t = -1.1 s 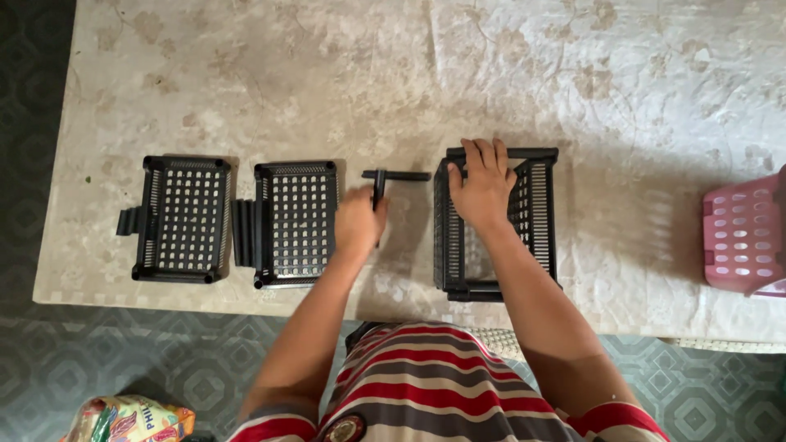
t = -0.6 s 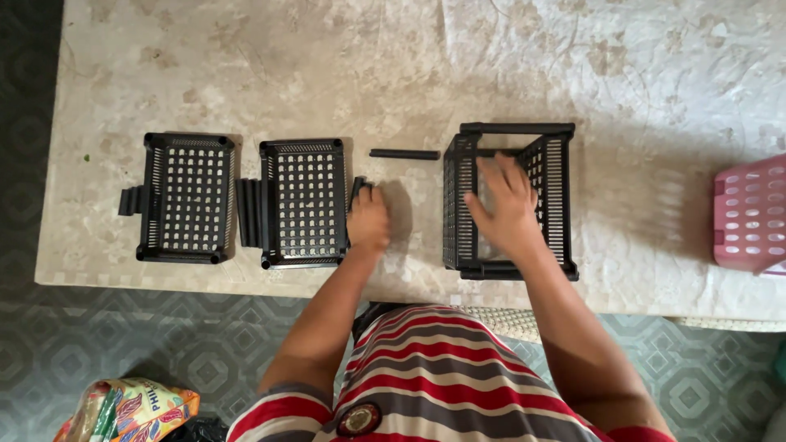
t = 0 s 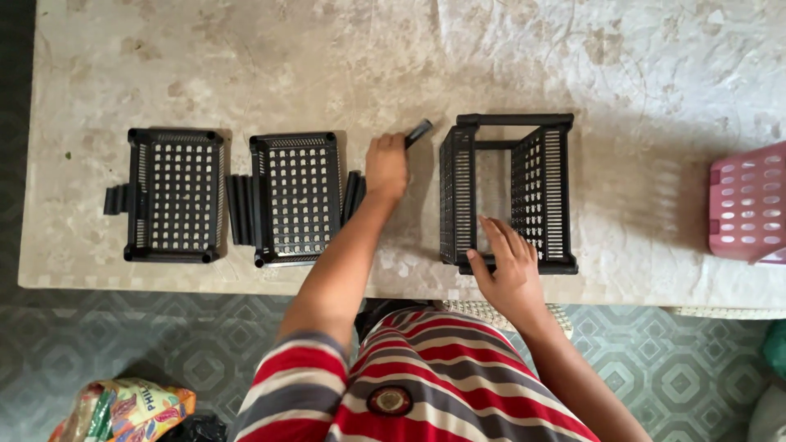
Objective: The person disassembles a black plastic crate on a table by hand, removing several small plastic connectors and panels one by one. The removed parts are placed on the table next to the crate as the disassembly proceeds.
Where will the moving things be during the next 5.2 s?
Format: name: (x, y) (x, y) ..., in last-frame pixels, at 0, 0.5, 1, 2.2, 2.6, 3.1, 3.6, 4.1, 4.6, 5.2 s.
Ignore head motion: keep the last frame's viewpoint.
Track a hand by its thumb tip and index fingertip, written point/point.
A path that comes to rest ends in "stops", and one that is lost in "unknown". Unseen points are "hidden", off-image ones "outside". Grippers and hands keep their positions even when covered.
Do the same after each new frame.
black plastic crate: (508, 194) (508, 194) (508, 194) (476, 211) (483, 202) (482, 210) (483, 198) (486, 192) (477, 189) (479, 186)
black plastic connector rod: (409, 138) (390, 201) (374, 206) (336, 212) stops
left hand: (401, 155)/(402, 141) (394, 218)/(389, 202) (391, 224)/(382, 209) (443, 289)/(437, 264) (449, 289)/(444, 263) (452, 297)/(447, 272) (461, 291)/(458, 277) (448, 157)/(438, 125) (439, 124)/(436, 103) (444, 124)/(432, 91)
right hand: (472, 253)/(483, 217) (478, 250)/(483, 220) (487, 276)/(498, 238) (464, 292)/(465, 273) (470, 289)/(471, 270) (517, 263)/(523, 241) (546, 241)/(532, 223) (493, 142)/(495, 118) (461, 123)/(457, 112) (465, 135)/(474, 88)

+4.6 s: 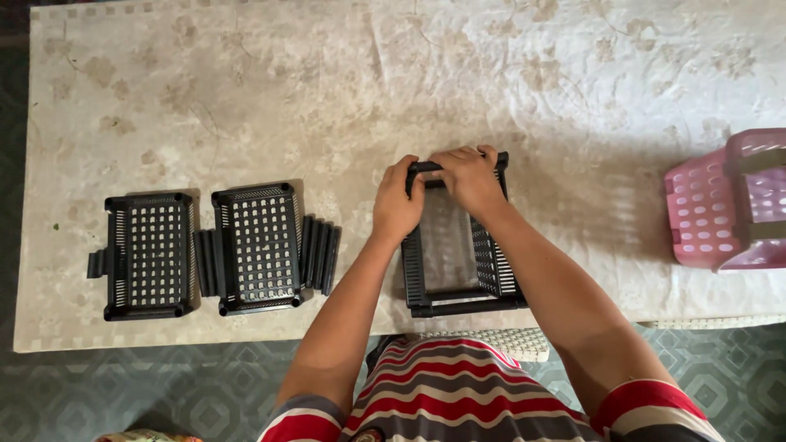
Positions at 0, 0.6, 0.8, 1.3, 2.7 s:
black plastic crate: (462, 236) (464, 232) (467, 230) (467, 233) (506, 291)
left hand: (419, 178)/(414, 157) (423, 176)/(409, 146) (422, 176)/(412, 147) (422, 177)/(417, 152) (454, 291)/(444, 264)
right hand: (441, 172)/(435, 162) (445, 184)/(448, 139) (475, 151)/(492, 120) (505, 160)/(507, 138) (536, 249)/(537, 229)

